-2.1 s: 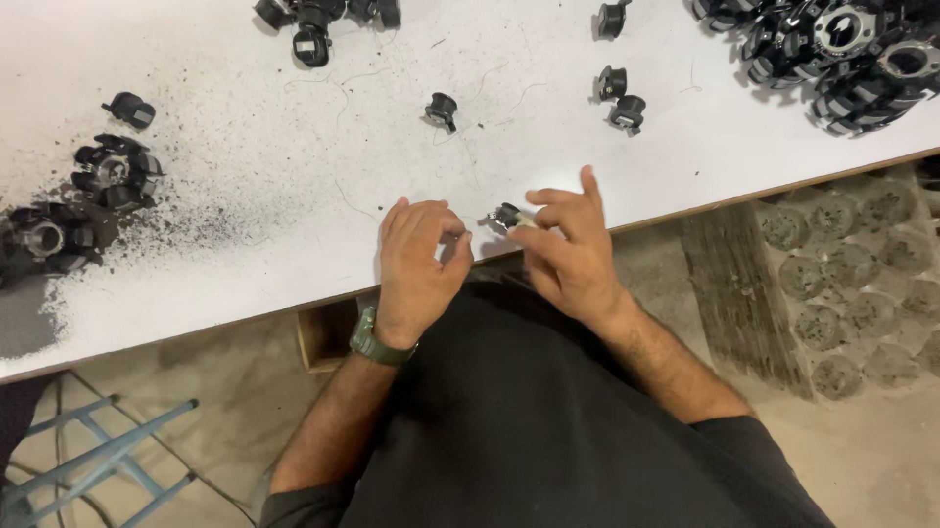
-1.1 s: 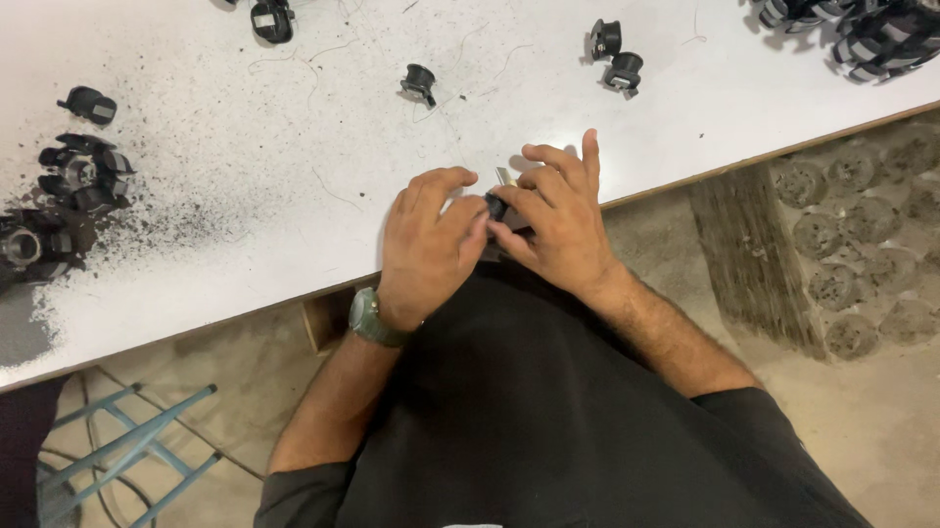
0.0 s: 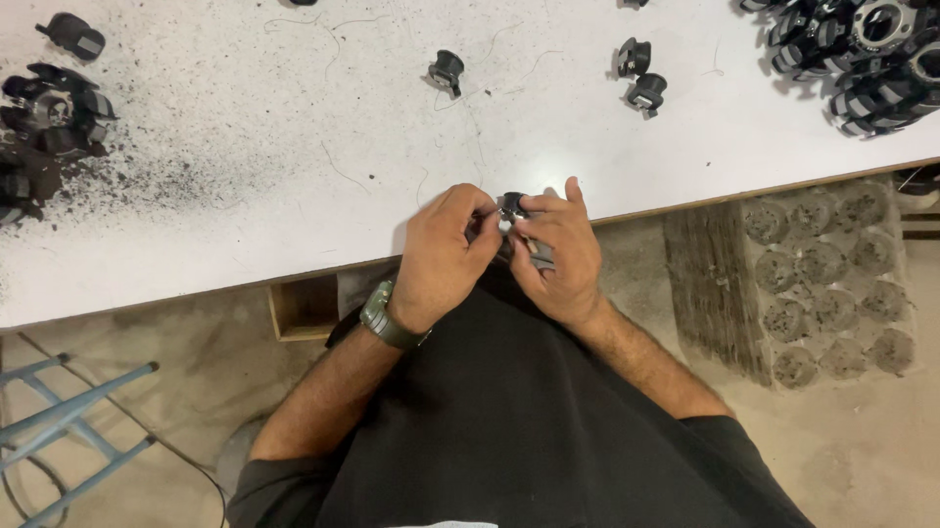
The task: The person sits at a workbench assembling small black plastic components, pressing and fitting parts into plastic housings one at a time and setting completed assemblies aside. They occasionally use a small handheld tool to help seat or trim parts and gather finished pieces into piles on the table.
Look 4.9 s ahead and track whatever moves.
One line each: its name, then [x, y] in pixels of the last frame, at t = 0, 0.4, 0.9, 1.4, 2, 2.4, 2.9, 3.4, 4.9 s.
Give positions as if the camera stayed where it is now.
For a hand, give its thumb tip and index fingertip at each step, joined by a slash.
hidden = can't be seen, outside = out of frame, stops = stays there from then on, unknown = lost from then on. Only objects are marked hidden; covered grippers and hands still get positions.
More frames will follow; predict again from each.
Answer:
small craft knife with pale taped handle: [529, 242] [548, 232] [542, 217] [535, 201] [524, 186] [546, 175] [529, 232] [535, 233] [557, 181]
small black plastic bobbin: [511, 205] [519, 196] [688, 9] stops
small black plastic bobbin: [446, 69] [446, 69] [463, 100] [462, 221] [492, 206] [500, 202] [507, 194] [512, 194] [516, 202]
left hand: [494, 216]/[486, 214] [488, 216]/[484, 210] [449, 99]/[468, 79] [462, 237]/[457, 209] [462, 253]/[446, 230] [480, 235]/[468, 222] [485, 225]/[486, 207] [501, 216]/[500, 204] [487, 209]/[487, 196]
right hand: [517, 234]/[521, 226] [539, 220]/[541, 211] [454, 317]/[433, 315] [528, 253]/[524, 223] [500, 230]/[514, 201] [512, 227]/[528, 197] [523, 233]/[529, 217] [525, 231]/[528, 220] [528, 224]/[536, 190]

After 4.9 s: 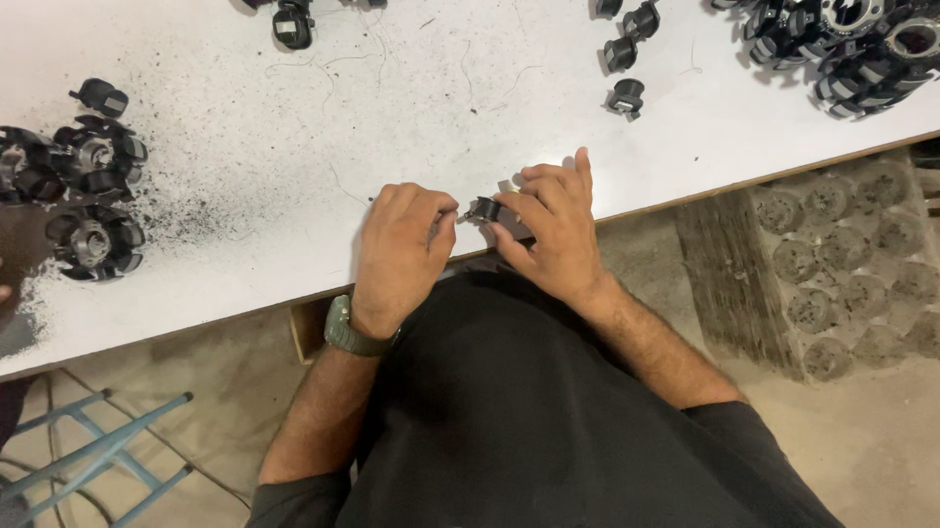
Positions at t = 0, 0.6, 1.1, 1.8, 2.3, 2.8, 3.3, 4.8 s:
small craft knife with pale taped handle: [517, 188] [521, 187] [516, 183] [515, 194] [513, 236] [516, 231] outside [564, 151]
small black plastic bobbin: [483, 210] [487, 209] [486, 209] [489, 216] [493, 207] [498, 202] outside hidden
round black stator with metal hub: [92, 242] [92, 242] [92, 242] [92, 242] [92, 242] [92, 242] [92, 242] [473, 161]
left hand: [453, 217]/[452, 206] [432, 265]/[418, 225] [478, 226]/[473, 217] [465, 220]/[459, 207] [476, 220]/[465, 221] [485, 218]/[476, 215] [344, 201]/[340, 195] [479, 223]/[469, 150]
right hand: [496, 228]/[498, 198] [494, 229]/[502, 203] [493, 229]/[501, 202] [497, 235]/[504, 209] [504, 237]/[502, 221] [511, 224]/[509, 215] outside [557, 165]/[581, 146]

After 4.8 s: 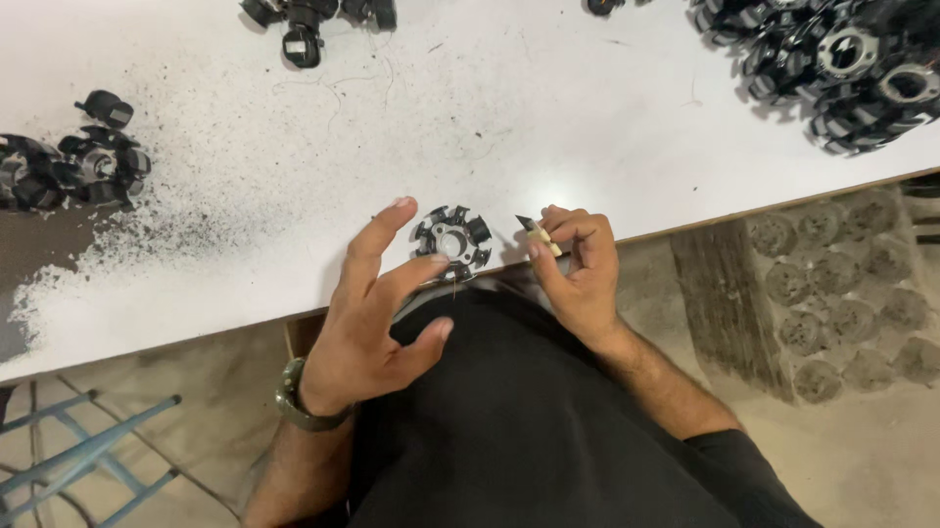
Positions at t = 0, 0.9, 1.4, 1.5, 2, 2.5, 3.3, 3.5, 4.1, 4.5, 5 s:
small craft knife with pale taped handle: [540, 235] [471, 276] [475, 267] [478, 267] [474, 277] [486, 260] [486, 271] [486, 277] [480, 278] [478, 282] [468, 288]
round black stator with metal hub: [451, 243] [443, 257] [450, 254] [453, 252] [452, 259] [453, 262] [465, 262] stops
left hand: [452, 318]/[442, 257] [436, 266]/[432, 252] [444, 257]/[435, 256] [446, 259]/[436, 258] [441, 266]/[430, 265] [427, 260]/[425, 249] [436, 257]/[435, 244] [434, 264]/[430, 254] [431, 263]/[426, 253] [426, 264]/[422, 262] [424, 271]/[421, 263]
right hand: [533, 247]/[557, 232] [465, 277]/[464, 266] [470, 268]/[472, 258] [471, 269]/[475, 259] [468, 279]/[467, 269] [476, 262]/[481, 250] [474, 275]/[473, 261] [472, 276]/[473, 267] [467, 275]/[470, 268] [463, 274]/[469, 269] [453, 278]/[453, 271]

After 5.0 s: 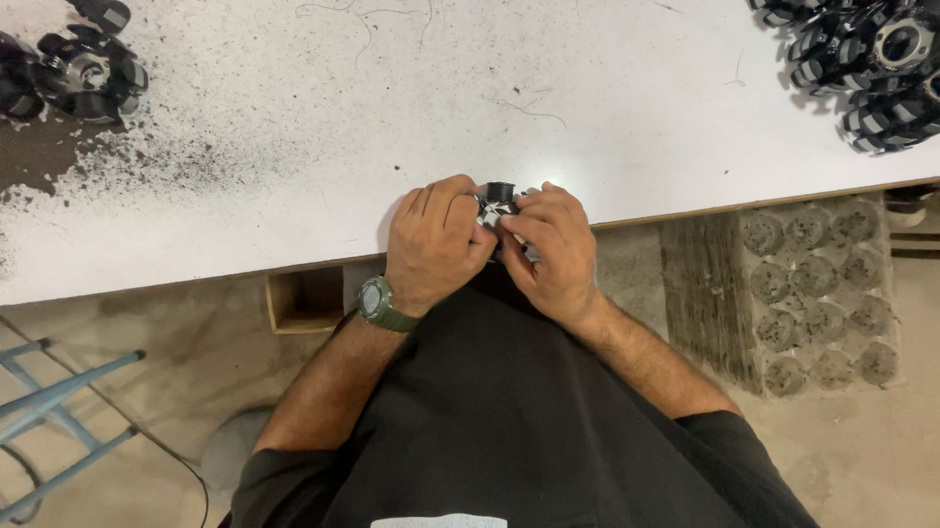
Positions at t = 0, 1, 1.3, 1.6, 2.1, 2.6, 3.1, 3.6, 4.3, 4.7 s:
small craft knife with pale taped handle: [517, 238] [444, 228] [567, 178] [600, 142] [582, 166] [570, 180] [567, 173] [570, 169] [566, 165] [589, 163]
round black stator with metal hub: [496, 219] outside stops
round black stator with metal hub: [90, 73] [90, 73] [390, 47] [572, 108] [586, 127] [565, 132] [564, 123] [563, 129] [546, 134] [561, 147]
left hand: [470, 218]/[471, 208] [271, 113]/outside [426, 145]/[391, 14] [511, 222]/[519, 89] [530, 170]/[530, 132] [528, 166]/[527, 145] [521, 160]/[524, 144] [536, 156]/[529, 149] [520, 147]/[514, 138] [527, 141]/[528, 126]
right hand: [499, 228]/[507, 218] [432, 238]/[425, 224] [554, 191]/[560, 166] [598, 154]/[615, 129] [570, 174]/[589, 146] [556, 185]/[569, 160] [552, 178]/[562, 153] [557, 172]/[565, 149] [560, 169]/[567, 150] [574, 161]/[588, 144]

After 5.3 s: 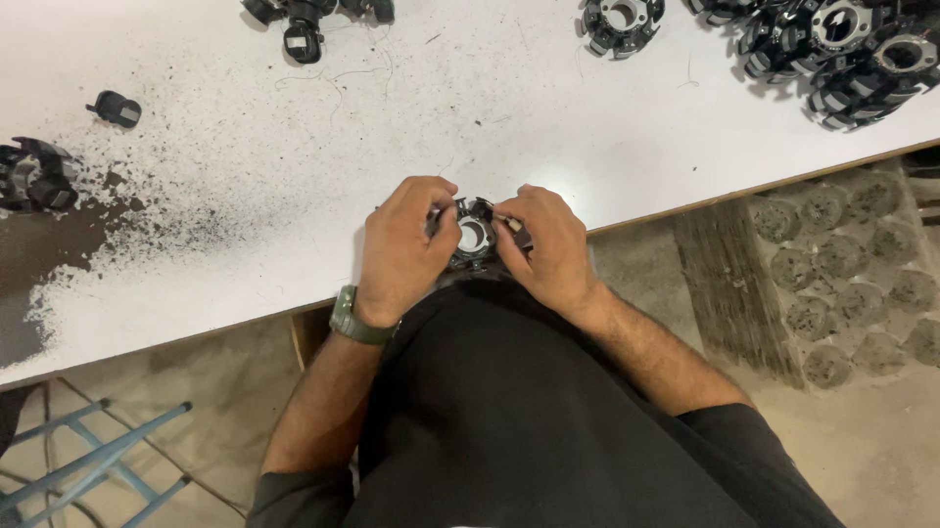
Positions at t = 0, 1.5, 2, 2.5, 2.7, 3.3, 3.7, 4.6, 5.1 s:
small craft knife with pale taped handle: [510, 223] [503, 241] [497, 243] [568, 142] [544, 160] [497, 185] [517, 200] [515, 225] [508, 227]
round black stator with metal hub: [470, 235] [473, 236] [479, 235] [564, 131] [603, 69] stops
round black stator with metal hub: [29, 176] [29, 176] [29, 176] [29, 176] [14, 145] [380, 203] [464, 231] [472, 219] [471, 222]
left hand: [452, 211]/[449, 201] [456, 225]/[455, 216] [460, 239]/[450, 227] [317, 192]/[264, 158] [43, 127]/outside [395, 243]/[335, 180] [491, 253]/[446, 226] [478, 224]/[468, 212] [478, 232]/[471, 222]
right hand: [498, 225]/[501, 206] [489, 243]/[489, 229] [483, 243]/[483, 229] [557, 149]/[568, 135] [548, 169]/[556, 153] [500, 195]/[507, 176] [516, 210]/[526, 191] [509, 228]/[510, 210] [501, 231]/[500, 216]

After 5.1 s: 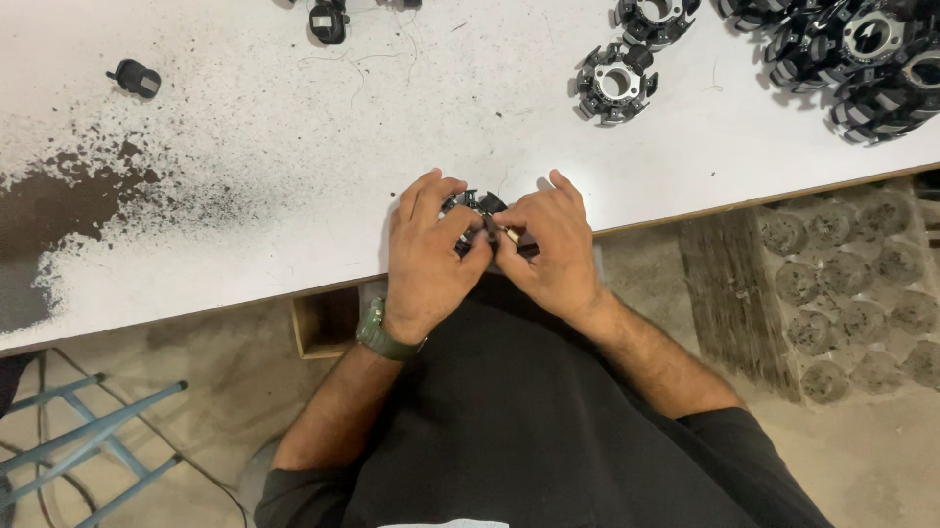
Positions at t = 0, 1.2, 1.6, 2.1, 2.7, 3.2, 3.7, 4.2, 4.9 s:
small craft knife with pale taped handle: [510, 233] [521, 226] [512, 228] [515, 240] [501, 249] [511, 253] [711, 120] [778, 82] outside
round black stator with metal hub: [474, 224] [467, 234] [469, 236] [485, 236] [476, 239] [479, 247] [589, 125] outside outside
left hand: [481, 236]/[474, 226] [439, 221]/[424, 199] [450, 228]/[449, 216] [468, 218]/[465, 207] [453, 240]/[452, 224] [450, 247]/[433, 225] [616, 170]/[611, 66] [750, 28]/outside [865, 26]/outside
right hand: [503, 236]/[502, 222] [515, 229]/[519, 216] [501, 227]/[506, 214] [504, 241]/[506, 227] [489, 249]/[490, 237] [500, 247]/[504, 235] [708, 131]/[728, 117] [768, 99]/[793, 86] outside

